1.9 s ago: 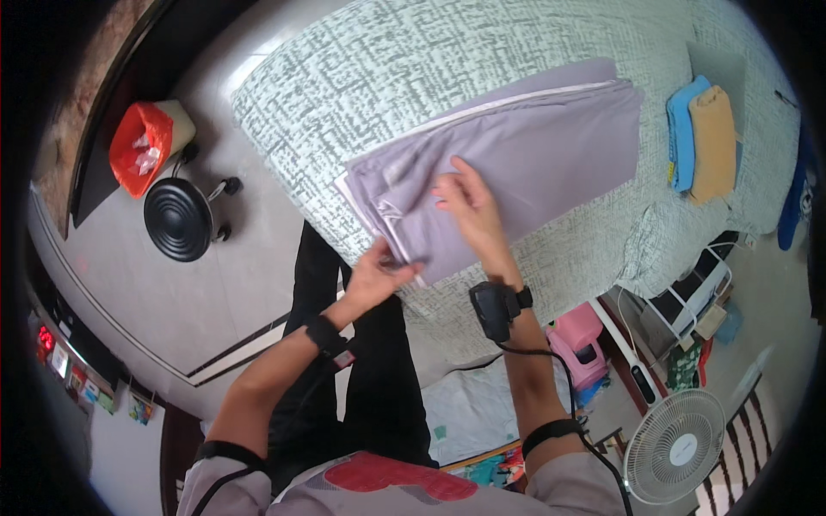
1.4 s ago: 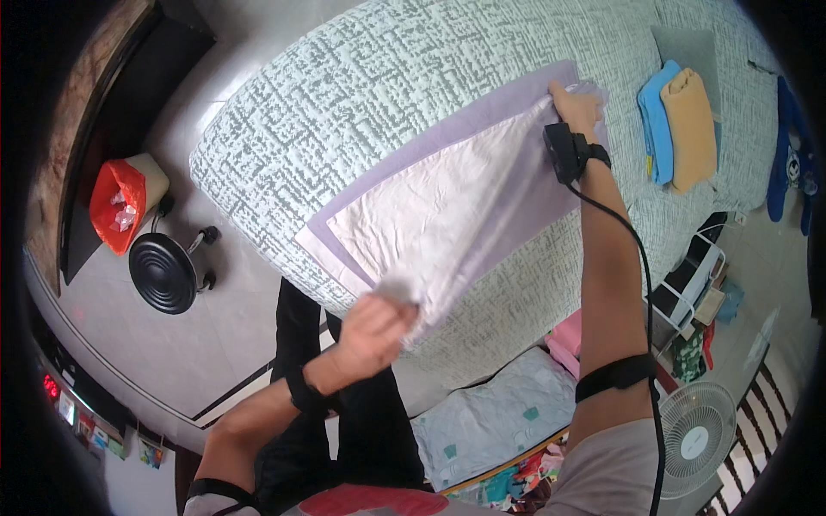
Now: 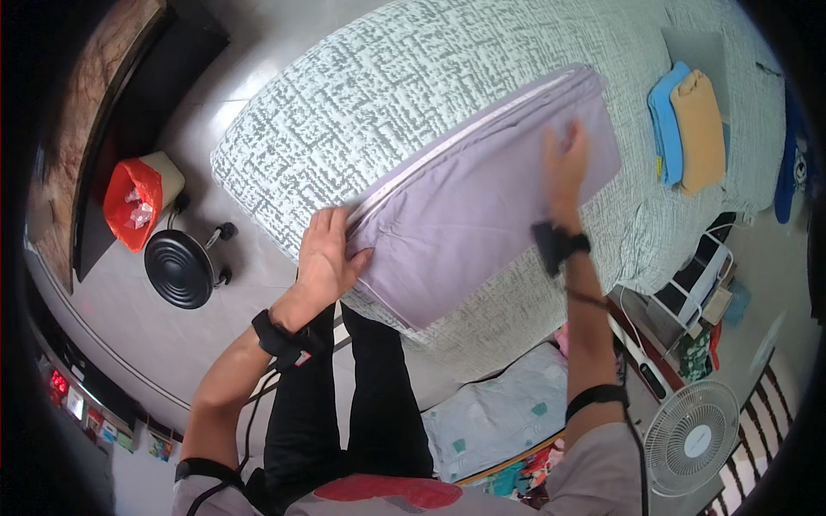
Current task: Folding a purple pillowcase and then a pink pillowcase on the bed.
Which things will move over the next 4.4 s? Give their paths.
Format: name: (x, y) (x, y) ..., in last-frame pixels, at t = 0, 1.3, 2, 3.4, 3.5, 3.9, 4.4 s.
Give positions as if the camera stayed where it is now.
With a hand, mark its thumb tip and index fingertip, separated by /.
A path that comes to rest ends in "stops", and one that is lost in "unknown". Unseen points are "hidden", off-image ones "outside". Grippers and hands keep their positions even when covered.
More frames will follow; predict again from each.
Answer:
purple pillowcase: (478, 200) (478, 178) (539, 148) (307, 367) (225, 326) hidden hidden
left hand: (362, 247)/(354, 206) (433, 174)/(453, 179) (563, 118)/(543, 106) (215, 437)/(234, 416) (104, 381)/(136, 358) unknown
right hand: (546, 129)/(574, 118) (473, 265)/(474, 256) (573, 217)/(563, 207) (457, 478)/(441, 449) outside/(400, 479) unknown

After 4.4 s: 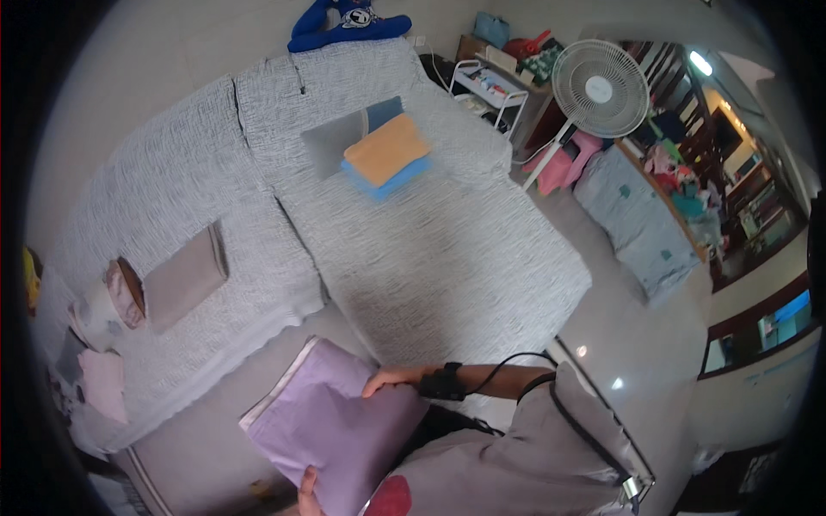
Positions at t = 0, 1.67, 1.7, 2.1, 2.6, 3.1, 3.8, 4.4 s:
purple pillowcase: (332, 423) (440, 332) stops
right hand: (392, 391)/(372, 390) (574, 466)/(571, 462) (583, 452)/(579, 449) (666, 283)/(662, 279) (659, 116)/(656, 110) (642, 80)/(637, 74) (640, 90)/(638, 80) (605, 238)/(597, 236)

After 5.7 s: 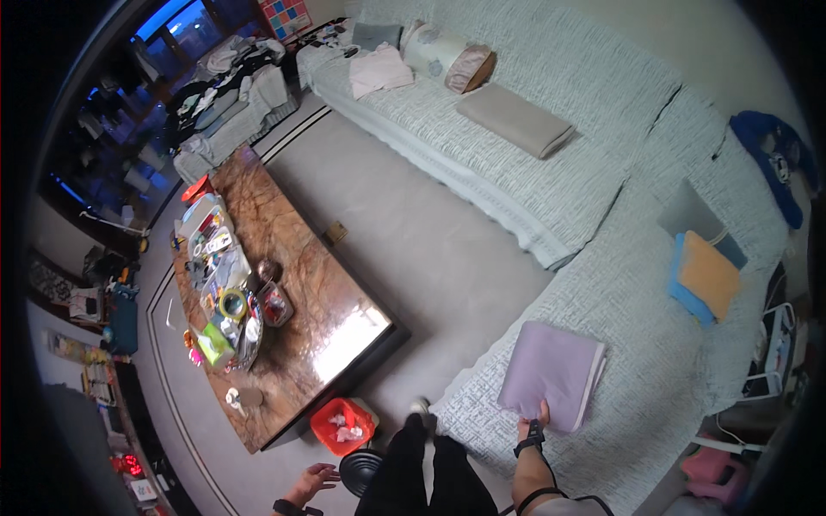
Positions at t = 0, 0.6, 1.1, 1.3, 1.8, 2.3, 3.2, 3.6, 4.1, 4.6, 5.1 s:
purple pillowcase: (552, 374) (546, 347) (549, 151) (543, 100) (519, 128) (510, 82) (501, 94) (501, 89) (502, 105) (498, 80) (507, 93)
left hand: (327, 468)/(332, 466) (326, 314)/(331, 319) (456, 161)/(458, 170) (454, 136)/(455, 143) (451, 125)/(450, 129) (479, 68)/(478, 78) (462, 98)/(470, 90) (461, 95)/(466, 92) (461, 101)/(452, 101) (458, 84)/(457, 83) (478, 100)/(479, 89)
right hand: (539, 401)/(536, 397) (582, 351)/(583, 348) (575, 164)/(577, 169) (561, 117)/(563, 124) (517, 153)/(526, 166) (469, 90)/(478, 86) (547, 129)/(561, 127) (550, 126)/(552, 122) (555, 138)/(562, 146) (545, 127)/(549, 134) (547, 141)/(562, 142)

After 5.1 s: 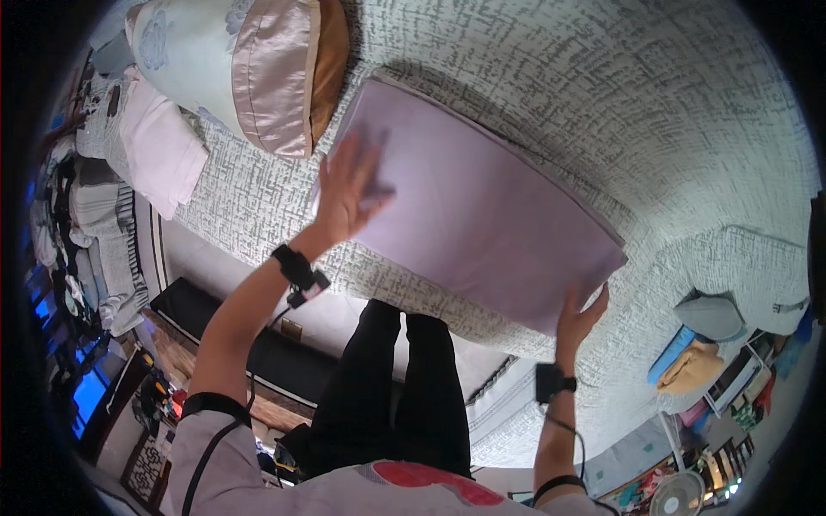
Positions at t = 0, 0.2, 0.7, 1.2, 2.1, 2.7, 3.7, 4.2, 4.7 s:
purple pillowcase: (471, 206) (468, 200) (423, 224) stops
pale pink pillowcase: (160, 146) (160, 146) (160, 146) (160, 146) (160, 123) (107, 131) hidden hidden hidden
left hand: (380, 184)/(368, 139) (397, 210)/(404, 165) (279, 304)/(277, 284) (170, 348)/(172, 341) (126, 281)/(132, 282) (105, 129)/(118, 125) (69, 137)/(77, 131) unknown
right hand: (568, 288)/(598, 281) (529, 265)/(565, 250) (470, 392)/(470, 389) (290, 308)/(296, 295) (175, 159)/(181, 140) (110, 203)/(114, 189) unknown

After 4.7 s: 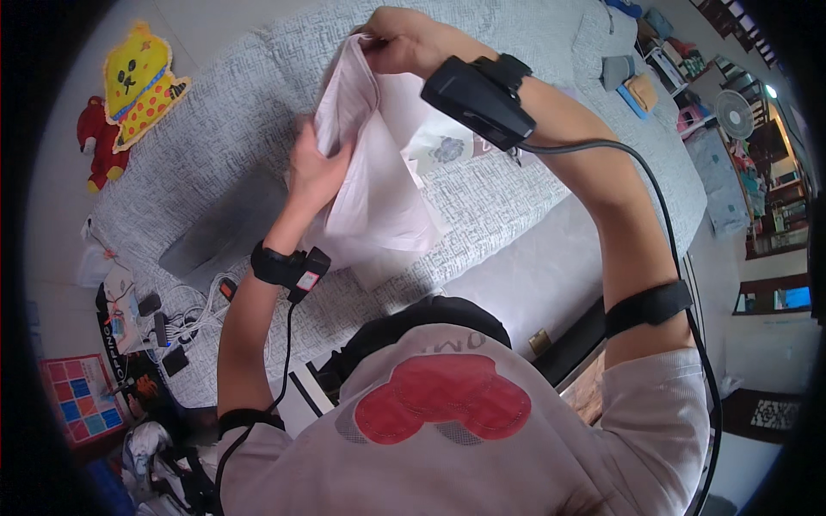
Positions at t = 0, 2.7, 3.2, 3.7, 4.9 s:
pale pink pillowcase: (370, 161) (450, 175) (564, 135) (671, 179) (721, 197)
left hand: (359, 136)/(331, 118) (209, 112)/(214, 108) (468, 204)/(449, 175) (476, 152)/(472, 146) (634, 99)/(629, 99)

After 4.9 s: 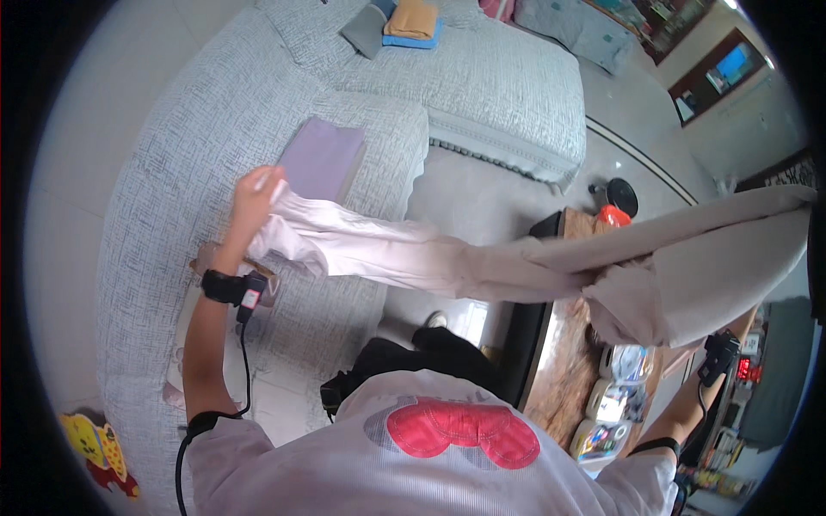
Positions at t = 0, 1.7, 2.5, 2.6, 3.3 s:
pale pink pillowcase: (516, 264) outside outside outside outside
left hand: (280, 169)/(282, 170) outside (498, 19)/(499, 19) (500, 22)/(500, 24) outside/(500, 1)

